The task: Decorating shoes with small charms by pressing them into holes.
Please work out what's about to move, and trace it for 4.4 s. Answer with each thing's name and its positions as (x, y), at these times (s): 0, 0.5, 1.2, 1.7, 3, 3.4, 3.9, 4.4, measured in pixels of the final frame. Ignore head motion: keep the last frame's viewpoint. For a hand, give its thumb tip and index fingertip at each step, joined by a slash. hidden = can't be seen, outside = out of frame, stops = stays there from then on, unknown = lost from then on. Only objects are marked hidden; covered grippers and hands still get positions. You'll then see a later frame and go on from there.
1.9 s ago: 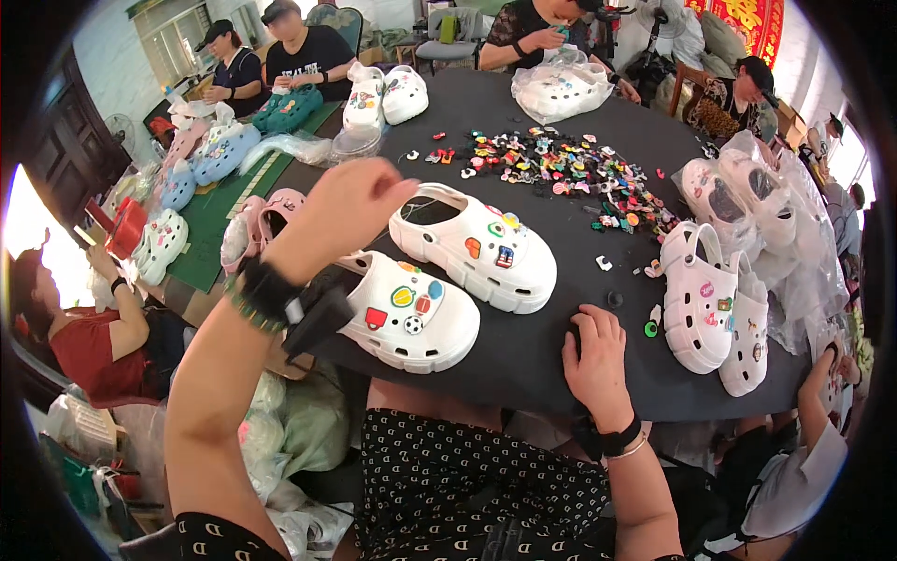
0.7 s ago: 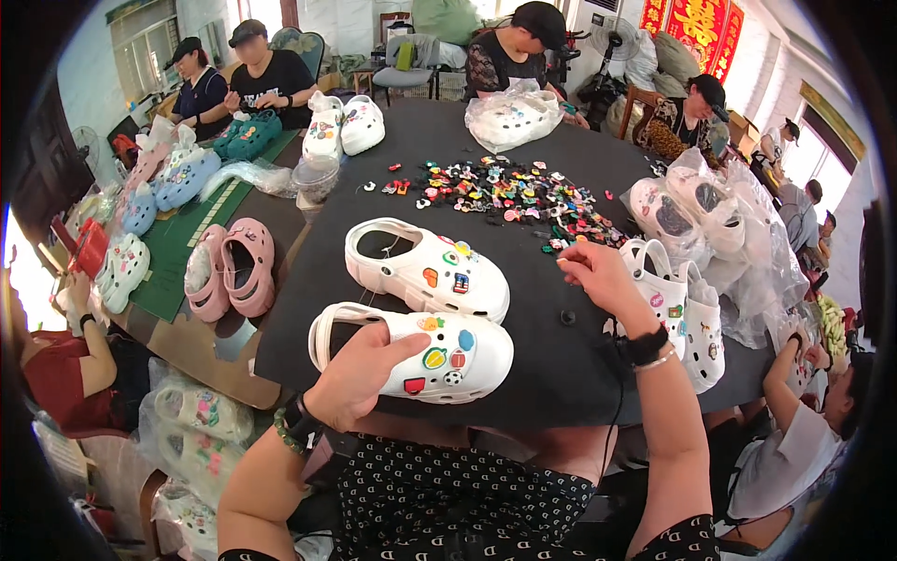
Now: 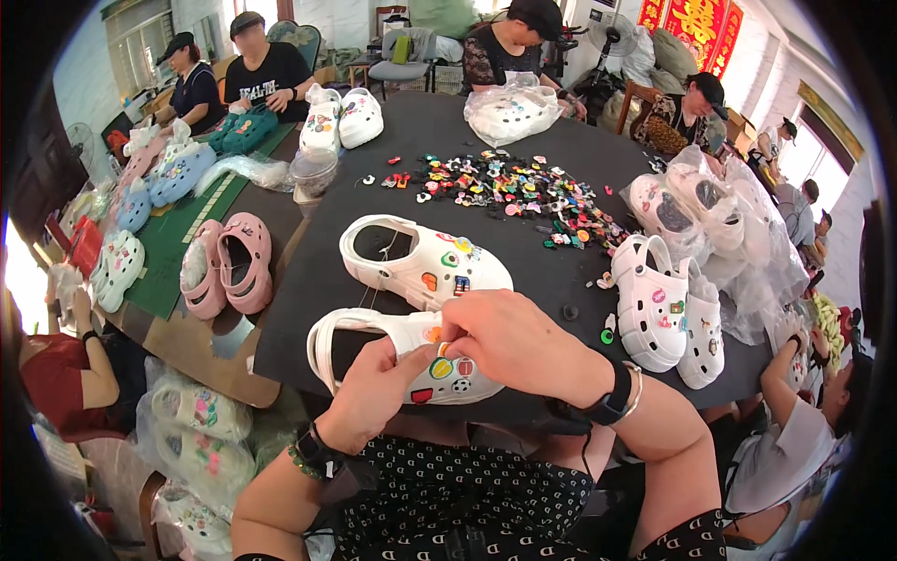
white clog with sports ball charms: (413, 359) (405, 363) (411, 366) (403, 366) (459, 348) (461, 357) (485, 366) (401, 337)
white clog with avocado charm: (429, 264) (429, 264) (429, 264) (429, 264) (445, 270) (432, 275) (435, 278) (359, 256)
small orange charm: (443, 348) (444, 362) (439, 368) (444, 368) (439, 321) (439, 321) (439, 321) (415, 290)
left hand: (433, 347)/(444, 337) (435, 370)/(444, 359) (430, 370)/(437, 361) (438, 373)/(441, 362) (369, 310)/(364, 252) (341, 326)/(324, 299) (353, 345)/(333, 319) (336, 328)/(309, 319)
right hand: (453, 352)/(456, 342) (450, 356)/(439, 314) (449, 375)/(438, 336) (449, 374)/(440, 340) (538, 362)/(546, 344) (532, 359)/(539, 342) (534, 360)/(541, 342) (552, 360)/(555, 344)

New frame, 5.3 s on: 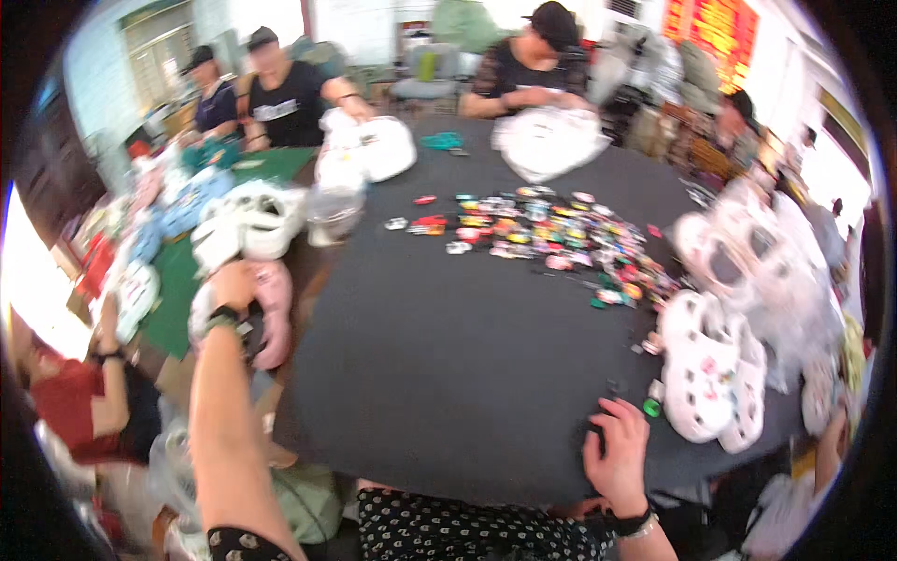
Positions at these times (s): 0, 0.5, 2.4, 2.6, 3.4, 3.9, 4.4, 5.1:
clear plastic bag: hidden hidden (175, 472) (146, 421) (531, 396) (492, 410) (497, 393) (454, 407)
beige clog with ferris wheel charm: hidden hidden (171, 456) (172, 444) (485, 450) (477, 450) (477, 450) (479, 474)
beige clog with pink donut charm: hidden hidden (221, 509) (244, 502) (501, 365) (463, 372) (463, 372) (465, 393)
left hand: (252, 271)/(250, 270) (200, 361)/(199, 353) (180, 480)/(161, 469) (174, 465)/(150, 438) (378, 440)/(417, 407) (310, 434)/(290, 397) (319, 418)/(316, 390) (310, 398)/(317, 402)
right hand: (595, 438)/(598, 421) (591, 429)/(595, 413) (590, 432)/(596, 417) (586, 431)/(593, 417) (599, 424)/(606, 404) (592, 405)/(595, 384) (603, 383)/(586, 359) (515, 424)/(508, 401)

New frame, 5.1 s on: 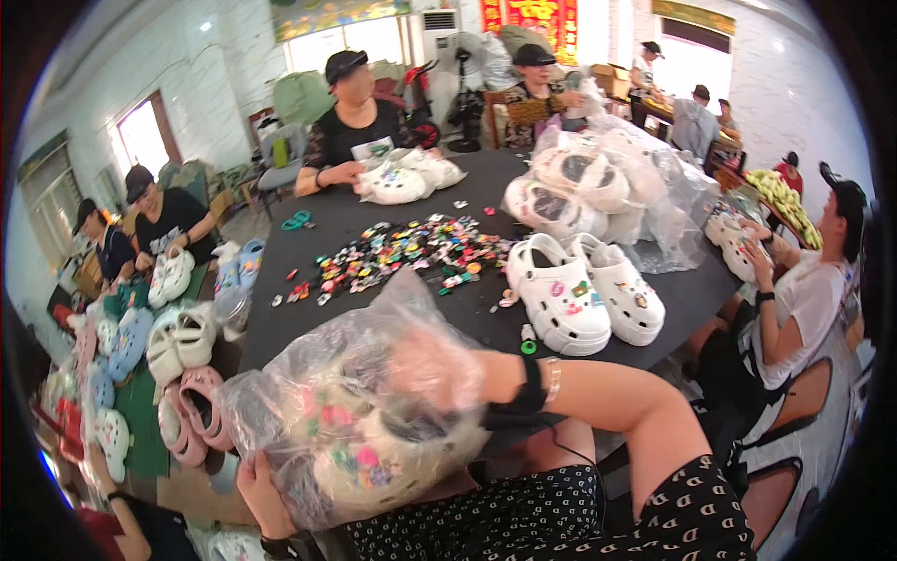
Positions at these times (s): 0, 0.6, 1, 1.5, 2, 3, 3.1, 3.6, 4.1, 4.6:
clear plastic bag: (357, 414) (206, 396) (198, 436) (307, 488) (339, 461) (366, 503) (377, 498) (386, 454) (317, 485) (342, 506)
beige clog with ferris wheel charm: (392, 456) (388, 354) (365, 382) stops
beige clog with pink donut charm: (343, 393) (437, 306) (432, 329) stops
left hand: (260, 451)/(268, 454) (154, 536)/(148, 522) outside/(185, 534) (280, 526)/(272, 517) (330, 485)/(332, 457) (345, 499)/(341, 480) (360, 490)/(370, 476) (421, 492)/(442, 464) (314, 504)/(308, 485) (330, 504)/(327, 491)
right hand: (406, 408)/(392, 392) (422, 340)/(445, 330) (371, 424)/(313, 365) (400, 486)/(351, 454) (407, 488)/(368, 489) (416, 506)/(377, 497) (424, 501)/(386, 492) (407, 439)/(400, 435) (398, 539)/(353, 519) (390, 548)/(344, 482)

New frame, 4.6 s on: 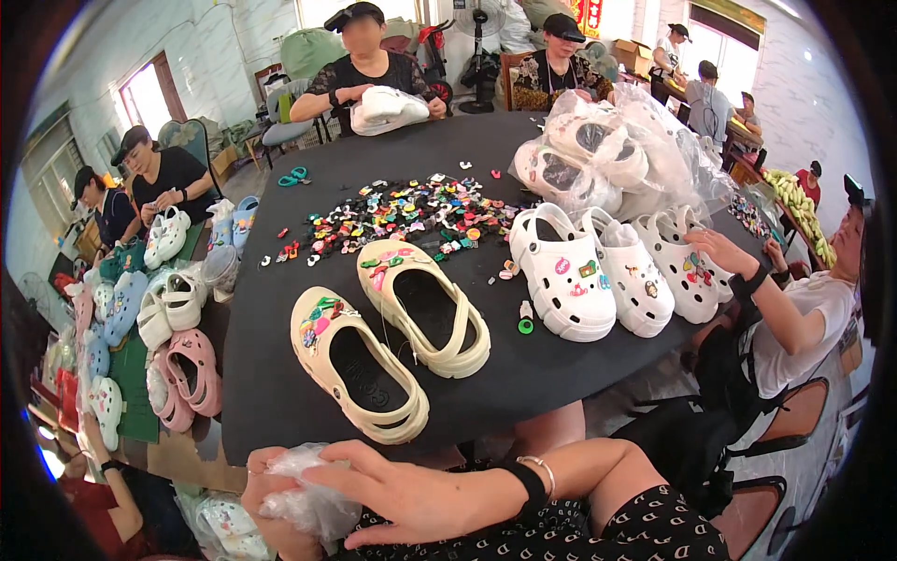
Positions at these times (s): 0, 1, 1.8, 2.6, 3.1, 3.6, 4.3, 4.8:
clear plastic bag: (308, 491) (346, 379) (363, 349) (244, 356) hidden hidden (240, 357) (240, 357)
beige clog with ferris wheel charm: (353, 362) (353, 362) (338, 339) (274, 334) (273, 333) (270, 327) (267, 342) (267, 342)
beige clog with pink donut charm: (421, 306) (421, 306) (408, 278) (331, 358) (316, 363) (321, 356) (321, 356) (326, 362)
left hand: (298, 487)/(296, 471) (348, 455)/(328, 405) (391, 394)/(373, 358) (243, 394)/(253, 382) (259, 368)/(271, 352) (253, 365)/(259, 359) (301, 393)/(290, 369) (287, 350)/(308, 344)
right hand: (354, 539)/(307, 468) (379, 390)/(367, 368) (434, 379)/(400, 335) (331, 462)/(323, 429) (339, 472)/(317, 436) (386, 445)/(368, 426) (494, 350)/(477, 330) (507, 337)/(490, 320)

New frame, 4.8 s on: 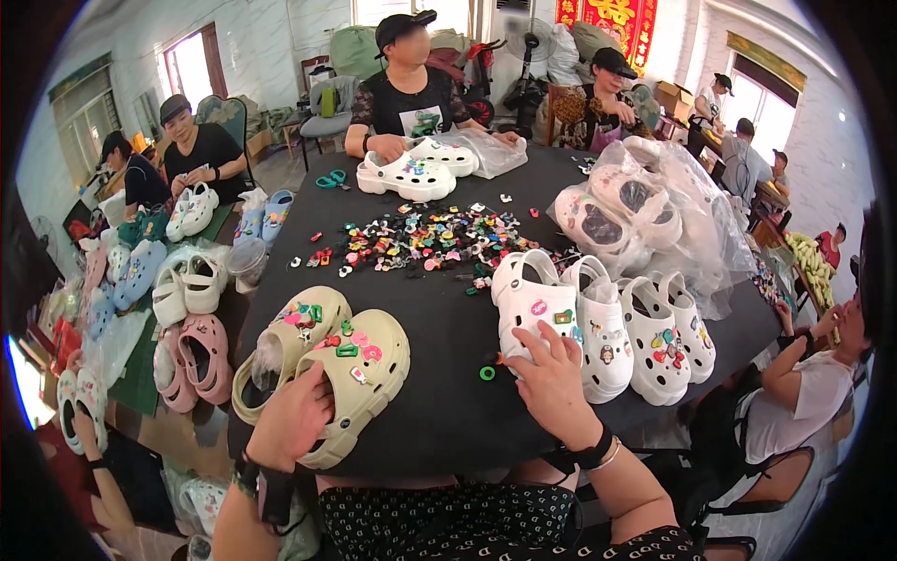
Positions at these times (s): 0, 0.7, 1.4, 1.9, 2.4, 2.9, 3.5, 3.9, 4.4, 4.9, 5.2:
beige clog with pink donut charm: (353, 381) (345, 404) (337, 412) (322, 417) (327, 414) (328, 414) (330, 416) (329, 416) (338, 414) (337, 409) (310, 416)
pink flower charm: (359, 338) (359, 338) (359, 338) (353, 396) (351, 395) (349, 394) (347, 388) (346, 383) (352, 359) (457, 308) (457, 308)
left hand: (316, 363)/(335, 359) (352, 401)/(357, 378) (340, 412)/(340, 384) (328, 424)/(335, 387) (329, 427)/(336, 384) (327, 429)/(332, 384) (326, 428)/(331, 379) (328, 427)/(332, 381) (331, 420)/(331, 383) (318, 400)/(317, 383) (300, 406)/(296, 401)
right hand: (526, 380)/(513, 363) (519, 398)/(509, 380) (514, 386)/(503, 364) (354, 421)/(351, 376) (353, 396)/(360, 381) (347, 408)/(353, 386) (347, 392)/(352, 385) (350, 385)/(353, 382) (355, 359)/(353, 361) (387, 374)/(390, 319) (363, 446)/(353, 377)

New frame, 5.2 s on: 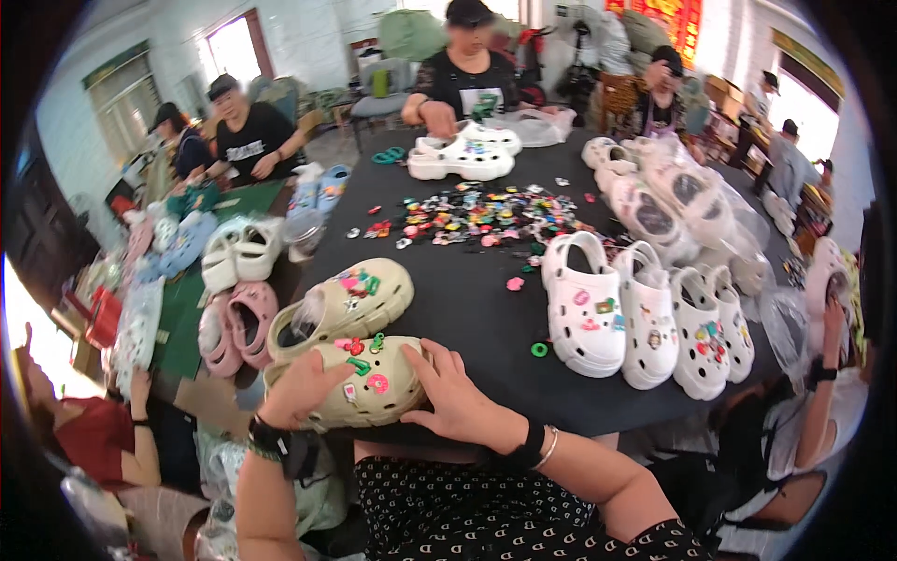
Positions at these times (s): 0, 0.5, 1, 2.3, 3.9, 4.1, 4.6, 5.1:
clear plastic bag: (304, 316) hidden hidden (329, 297) (325, 294) (324, 296) (327, 292) (331, 288)
beige clog with ferris wheel charm: (346, 306) (346, 306) (367, 308) (359, 311) (347, 305) (346, 304) (347, 302) (354, 301)
beige clog with pink donut charm: (357, 381) (336, 383) (340, 373) stops
left hand: (347, 372)/(343, 368) (304, 314)/(279, 298) (352, 309)/(336, 313) (362, 321)/(344, 318) (363, 317)/(344, 320) (362, 319)/(343, 320) (364, 315)/(343, 318) (368, 310)/(348, 315)
right hand: (407, 415)/(405, 345) (394, 424)/(371, 371) (413, 399)/(400, 370) (410, 322)/(400, 311) (399, 311)/(404, 292) (403, 307)/(406, 298) (402, 298)/(411, 297) (404, 297)/(410, 296)

